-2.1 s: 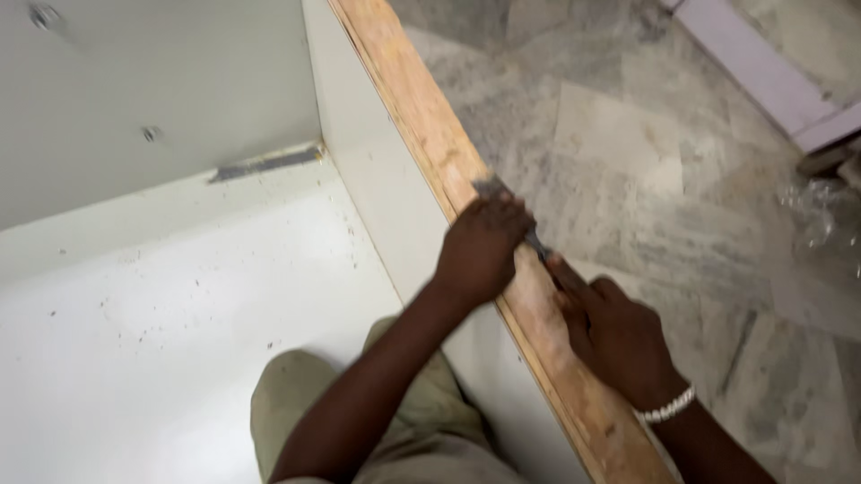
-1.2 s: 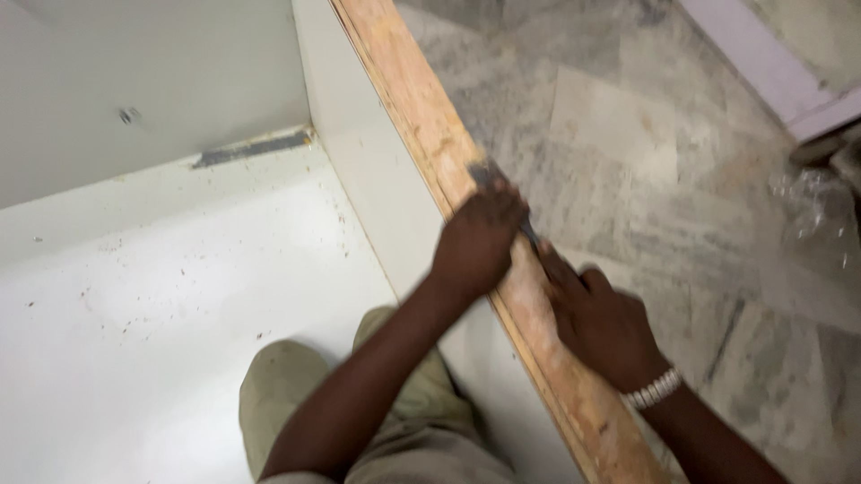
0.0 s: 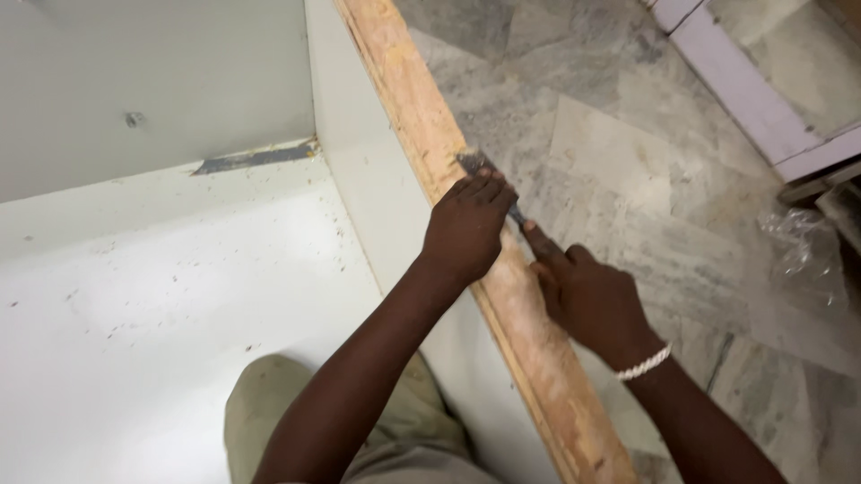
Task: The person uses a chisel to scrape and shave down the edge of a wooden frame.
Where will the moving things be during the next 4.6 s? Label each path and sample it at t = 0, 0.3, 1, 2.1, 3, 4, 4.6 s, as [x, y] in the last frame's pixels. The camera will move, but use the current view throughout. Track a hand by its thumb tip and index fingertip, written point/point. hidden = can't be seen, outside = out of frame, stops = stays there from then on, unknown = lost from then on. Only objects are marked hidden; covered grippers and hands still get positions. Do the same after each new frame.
wide steel chisel with black and orange handle: [515, 215] [536, 273] [503, 239] [534, 252] [496, 254] [483, 240] [481, 229]
left hand: [491, 214]/[510, 190] [506, 280]/[523, 247] [476, 248]/[493, 215] [502, 250]/[523, 224] [474, 255]/[487, 224] [452, 242]/[477, 214] [460, 227]/[475, 204]
right hand: [536, 272]/[530, 223] [565, 347]/[551, 284] [526, 300]/[519, 248] [560, 316]/[556, 271] [517, 327]/[511, 281] [508, 309]/[499, 261] [499, 295]/[491, 246]

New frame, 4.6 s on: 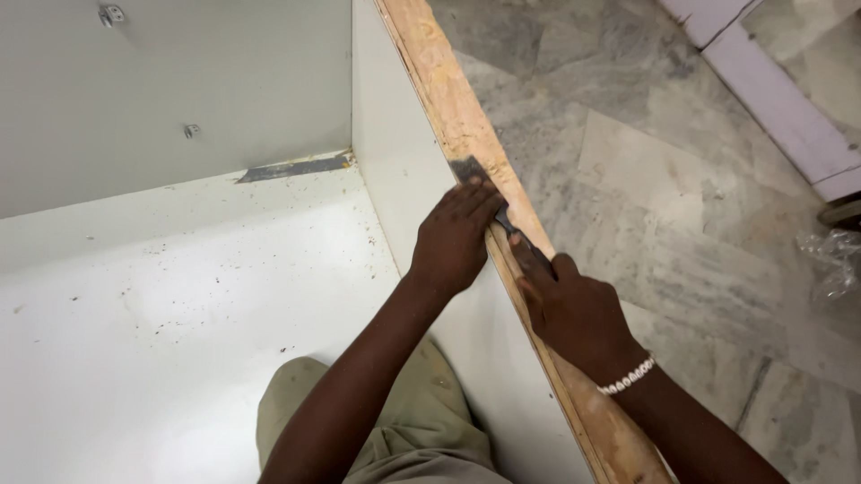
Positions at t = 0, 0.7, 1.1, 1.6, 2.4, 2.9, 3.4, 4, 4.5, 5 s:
wide steel chisel with black and orange handle: [506, 223] [505, 257] [495, 189] [505, 222] [521, 241] [526, 230] [524, 206] [542, 236] [535, 201] [525, 198]
left hand: [486, 222]/[501, 200] [476, 258]/[495, 234] [486, 221]/[483, 171] [484, 243]/[495, 190] [486, 234]/[512, 212] [502, 222]/[517, 203] [502, 218]/[515, 198] [520, 226]/[531, 213] [525, 187]/[531, 174] [510, 193]/[524, 178]
right hand: [524, 286]/[516, 238] [532, 330]/[520, 273] [511, 256]/[504, 208] [524, 276]/[520, 234] [546, 304]/[541, 260] [547, 298]/[540, 247] [548, 269]/[539, 221] [566, 303]/[559, 257] [556, 265]/[550, 220] [554, 250]/[551, 210]

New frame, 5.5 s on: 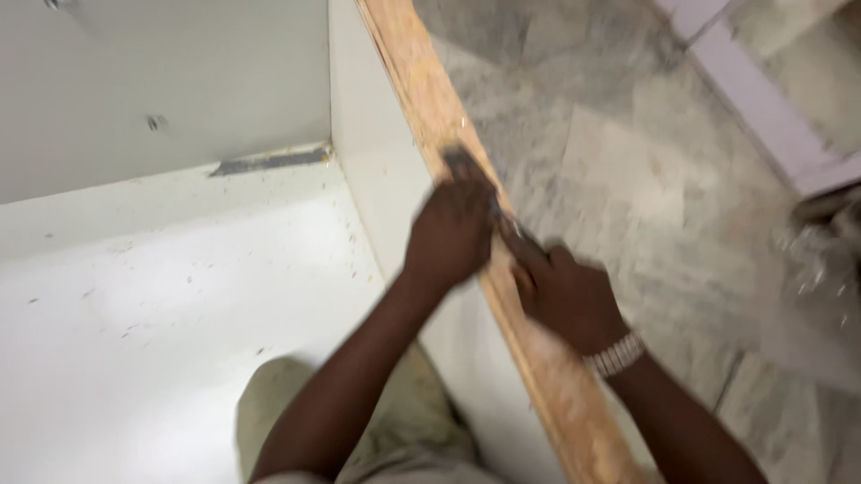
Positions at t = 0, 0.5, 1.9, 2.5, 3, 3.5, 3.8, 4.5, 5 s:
wide steel chisel with black and orange handle: [495, 208] [512, 261] [517, 268] [515, 239] [509, 222] [519, 214] [528, 211] [529, 198] [491, 183]
left hand: [492, 218]/[492, 192] [497, 278]/[497, 231] [496, 246]/[502, 229] [493, 217]/[484, 201] [492, 217]/[489, 203] [504, 207]/[501, 194] [509, 211]/[507, 194] [502, 202]/[508, 188] [460, 182]/[471, 170]
right hand: [520, 276]/[510, 230] [529, 333]/[513, 269] [546, 358]/[539, 309] [546, 318]/[538, 293] [531, 281]/[529, 231] [530, 287]/[524, 227] [556, 280]/[560, 216] [548, 250]/[555, 211] [507, 227]/[517, 194]

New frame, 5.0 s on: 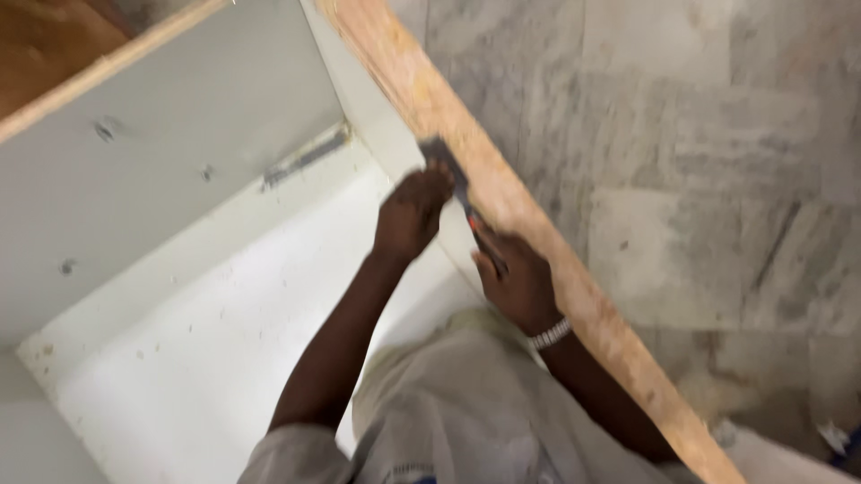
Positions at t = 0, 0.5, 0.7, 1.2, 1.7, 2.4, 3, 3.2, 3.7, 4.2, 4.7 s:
wide steel chisel with black and orange handle: [465, 203] [477, 193] [482, 194] [479, 181] [453, 104] [505, 154] [508, 148] [509, 157] [493, 150] [493, 164] [506, 174]
left hand: [443, 197]/[451, 184] [461, 187]/[466, 171] [460, 205]/[480, 178] [472, 206]/[500, 159] [466, 139]/[471, 91] [499, 168]/[518, 121] [516, 152]/[514, 111] [516, 161]/[514, 122] [499, 168]/[495, 124] [507, 187]/[493, 147] [506, 201]/[504, 153]
right hand: [478, 251]/[482, 223] [485, 248]/[492, 216] [489, 242]/[496, 207] [482, 235]/[490, 192] [465, 160]/[468, 117] [523, 205]/[515, 165] [521, 205]/[517, 163] [518, 211]/[517, 169] [507, 205]/[509, 146] [513, 218]/[511, 169] [521, 212]/[527, 166]

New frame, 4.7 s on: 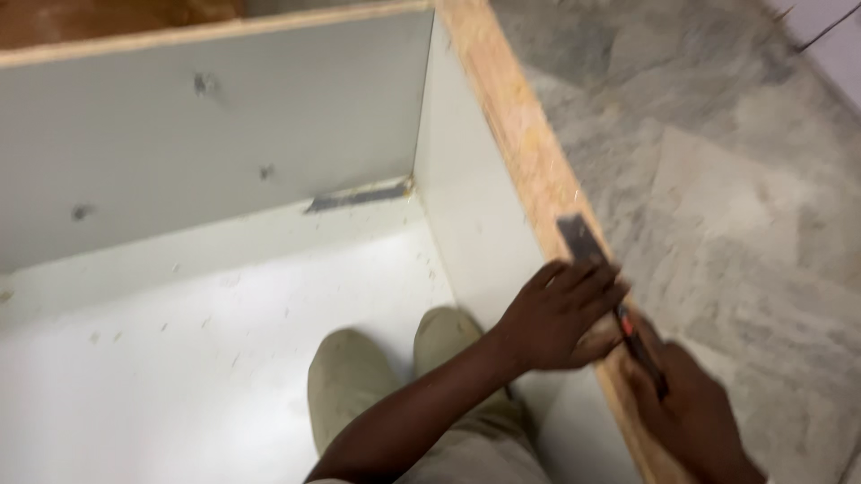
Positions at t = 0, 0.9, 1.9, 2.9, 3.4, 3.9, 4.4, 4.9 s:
wide steel chisel with black and orange handle: [616, 307] [635, 323] [618, 297] [609, 279] [613, 265] [630, 292] [625, 307] [620, 293]
left hand: [612, 338]/[621, 283] [614, 362]/[635, 362] [601, 291]/[600, 274] [576, 275]/[593, 266] [589, 257]/[599, 251] [602, 285]/[617, 282] [616, 298]/[622, 278] [623, 298]/[618, 260]
right hand: [627, 356]/[642, 304] [603, 286]/[605, 234] [642, 364]/[637, 315] [627, 348]/[631, 289] [629, 323]/[630, 273] [653, 346]/[653, 303] [648, 340]/[634, 310] [642, 315]/[624, 285]

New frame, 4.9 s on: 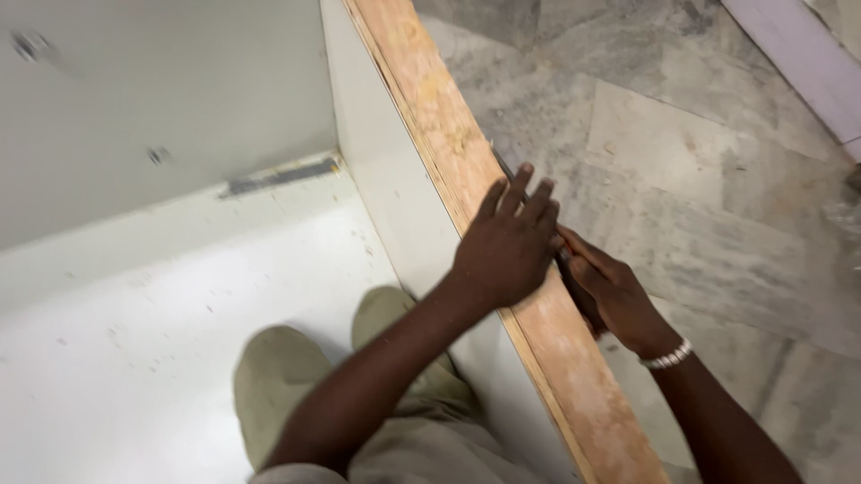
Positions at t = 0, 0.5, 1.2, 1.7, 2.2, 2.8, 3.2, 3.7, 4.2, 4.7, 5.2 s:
wide steel chisel with black and orange handle: [554, 242] [556, 234] [574, 265] [559, 281] [534, 261] [526, 276] [526, 266] [514, 274] [507, 260] [499, 238] [506, 244]
left hand: [556, 243]/[548, 204] [553, 237]/[558, 194] [569, 290]/[563, 232] [542, 304]/[542, 248] [523, 284]/[520, 231] [516, 307]/[512, 248] [514, 273]/[515, 233] [497, 271]/[504, 237] [495, 257]/[499, 228] [486, 236]/[491, 205] [481, 242]/[496, 214]
right hand: [577, 261]/[559, 234] [574, 247]/[554, 223] [595, 322]/[595, 273] [590, 343]/[587, 293] [565, 321]/[556, 272] [561, 343]/[553, 293] [555, 340]/[547, 285] [546, 340]/[535, 283] [534, 324]/[522, 271] [520, 302]/[510, 249] [532, 317]/[518, 252]

